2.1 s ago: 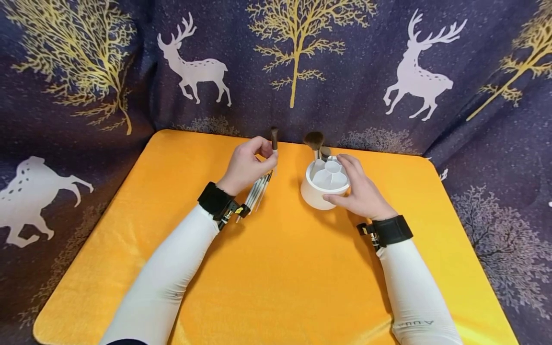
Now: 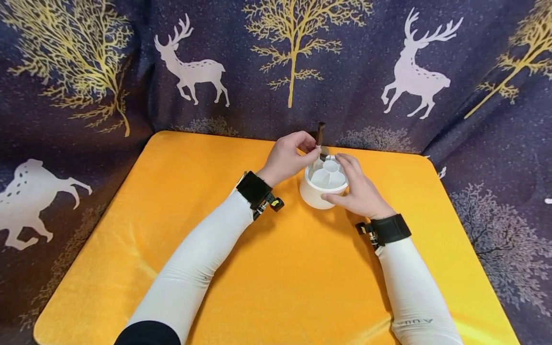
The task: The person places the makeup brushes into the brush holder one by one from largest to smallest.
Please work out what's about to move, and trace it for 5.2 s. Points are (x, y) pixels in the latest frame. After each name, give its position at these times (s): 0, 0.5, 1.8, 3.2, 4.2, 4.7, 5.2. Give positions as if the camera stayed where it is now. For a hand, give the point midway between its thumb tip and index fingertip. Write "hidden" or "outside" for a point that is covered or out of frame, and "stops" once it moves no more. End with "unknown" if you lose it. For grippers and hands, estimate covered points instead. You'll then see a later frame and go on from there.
flat dark-bristled makeup brush: (317, 151) (319, 155) (308, 173) stops
left hand: (317, 150) (321, 154) (315, 153) (270, 145) (246, 155) (238, 159) (235, 164)

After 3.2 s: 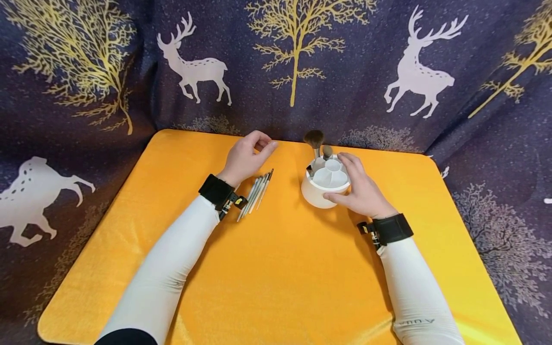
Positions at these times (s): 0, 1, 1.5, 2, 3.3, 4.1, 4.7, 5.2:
left hand: (272, 144) (248, 154) (240, 158) (237, 163) (236, 187) (235, 188) (236, 187) (240, 182)

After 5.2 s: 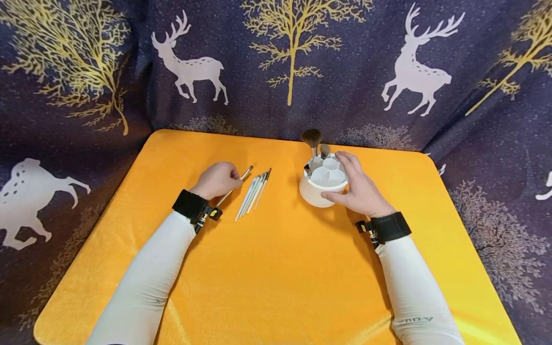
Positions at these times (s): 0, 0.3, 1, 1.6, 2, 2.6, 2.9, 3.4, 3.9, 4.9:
slim brown-tipped makeup brush: (235, 186) (237, 181) (246, 172) (256, 164) (268, 157) (281, 152) (284, 151) (290, 149) (299, 147) (315, 156)
left hand: (238, 182) (240, 178) (250, 169) (258, 160) (268, 155) (281, 149) (283, 148) (290, 146) (299, 145) (315, 151)

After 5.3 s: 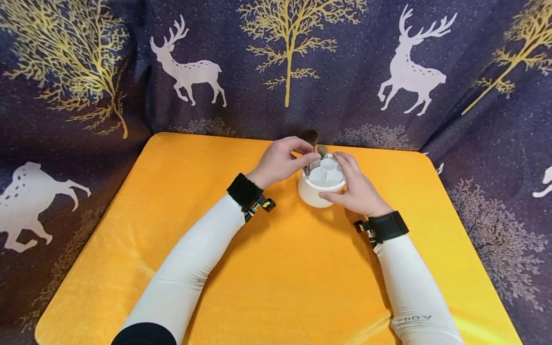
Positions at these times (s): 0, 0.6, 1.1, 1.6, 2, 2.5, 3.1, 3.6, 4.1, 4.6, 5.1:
left hand: (315, 154) (295, 145) (278, 148) (257, 158) (251, 170) (248, 182) (248, 191) (247, 191) (244, 192) (238, 195) (238, 192)

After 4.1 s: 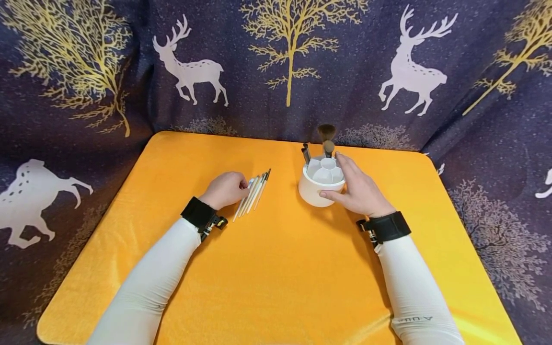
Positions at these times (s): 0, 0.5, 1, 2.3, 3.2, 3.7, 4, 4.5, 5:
small white-tipped makeup brush: (243, 199) (239, 198) (238, 197) (250, 180) (267, 171) (279, 166) (287, 162) (301, 151) (309, 147)
left hand: (245, 191) (239, 194) (239, 190) (251, 170) (268, 162) (280, 157) (289, 153) (302, 145) (309, 140)

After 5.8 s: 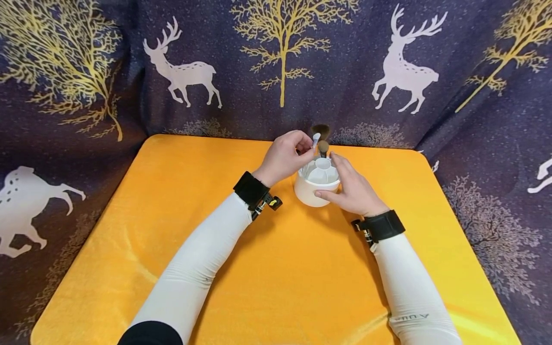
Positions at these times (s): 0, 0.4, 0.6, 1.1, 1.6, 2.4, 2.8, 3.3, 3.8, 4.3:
left hand: (312, 149) (310, 148) (301, 146) (280, 152) (259, 156) (244, 165) (243, 170) (244, 178) (246, 188) (246, 189)

